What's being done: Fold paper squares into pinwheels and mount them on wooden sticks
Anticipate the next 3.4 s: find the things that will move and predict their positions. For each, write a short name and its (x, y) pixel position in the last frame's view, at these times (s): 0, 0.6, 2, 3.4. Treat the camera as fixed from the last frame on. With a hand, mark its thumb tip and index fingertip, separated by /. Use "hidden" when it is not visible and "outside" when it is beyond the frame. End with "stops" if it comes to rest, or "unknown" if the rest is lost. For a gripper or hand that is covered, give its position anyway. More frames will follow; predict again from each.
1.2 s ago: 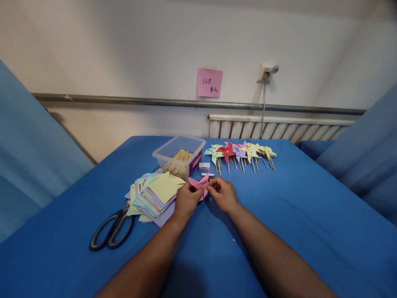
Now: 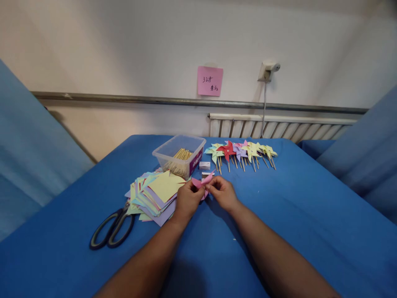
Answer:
pink paper pinwheel: (202, 184) (204, 186) (203, 185) (199, 176)
left hand: (206, 187)/(204, 189) (209, 188)/(207, 187) (209, 186)/(207, 184) (203, 185)/(202, 178)
right hand: (206, 185)/(209, 188) (206, 186)/(207, 180) (207, 185)/(210, 187) (202, 189)/(199, 181)

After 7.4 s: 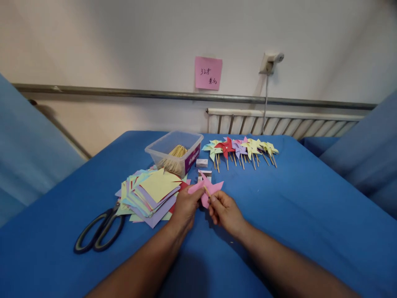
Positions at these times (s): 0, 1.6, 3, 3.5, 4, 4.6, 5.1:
wooden stick: (212, 201) (214, 209) (212, 200) (213, 205) (217, 210) (216, 209) (219, 191)
right hand: (208, 195)/(210, 204) (206, 198)/(211, 204) (209, 194)/(211, 206) (209, 195)/(212, 203) (209, 197)/(212, 203) (207, 199)/(213, 203) (217, 190)/(216, 197)

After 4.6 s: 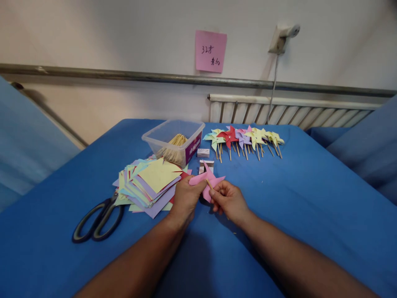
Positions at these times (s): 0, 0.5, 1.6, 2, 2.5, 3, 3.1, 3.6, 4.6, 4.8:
wooden stick: (217, 199) (221, 182) (213, 187) (213, 187) (213, 187) (213, 187) (213, 187) (213, 187) (215, 190) (216, 192)
right hand: (208, 190)/(214, 194) (219, 181)/(217, 188) (212, 185)/(210, 185) (212, 184)/(211, 184) (212, 185)/(211, 185) (211, 186)/(211, 185) (211, 186)/(210, 185) (211, 187)/(210, 187) (212, 186)/(215, 190) (212, 186)/(215, 191)

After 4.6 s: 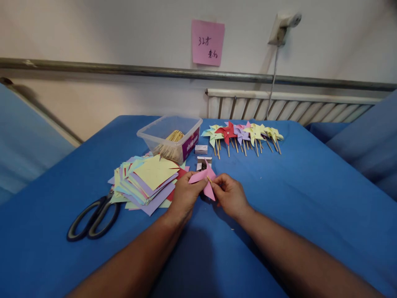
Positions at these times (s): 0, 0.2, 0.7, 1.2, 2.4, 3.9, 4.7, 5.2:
wooden stick: (212, 187) (213, 189) (217, 197) (217, 201) (214, 207) (214, 207) (210, 210) (211, 209)
left hand: (209, 179)/(205, 175) (211, 179)/(205, 175) (211, 179)/(205, 173) (213, 180)/(210, 174) (214, 181)/(209, 176) (212, 179)/(208, 176) (215, 185)/(210, 176) (216, 185)/(211, 176)
right hand: (210, 183)/(212, 187) (209, 183)/(213, 187) (208, 181)/(214, 189) (215, 177)/(219, 173) (211, 182)/(215, 184) (211, 183)/(212, 181) stops

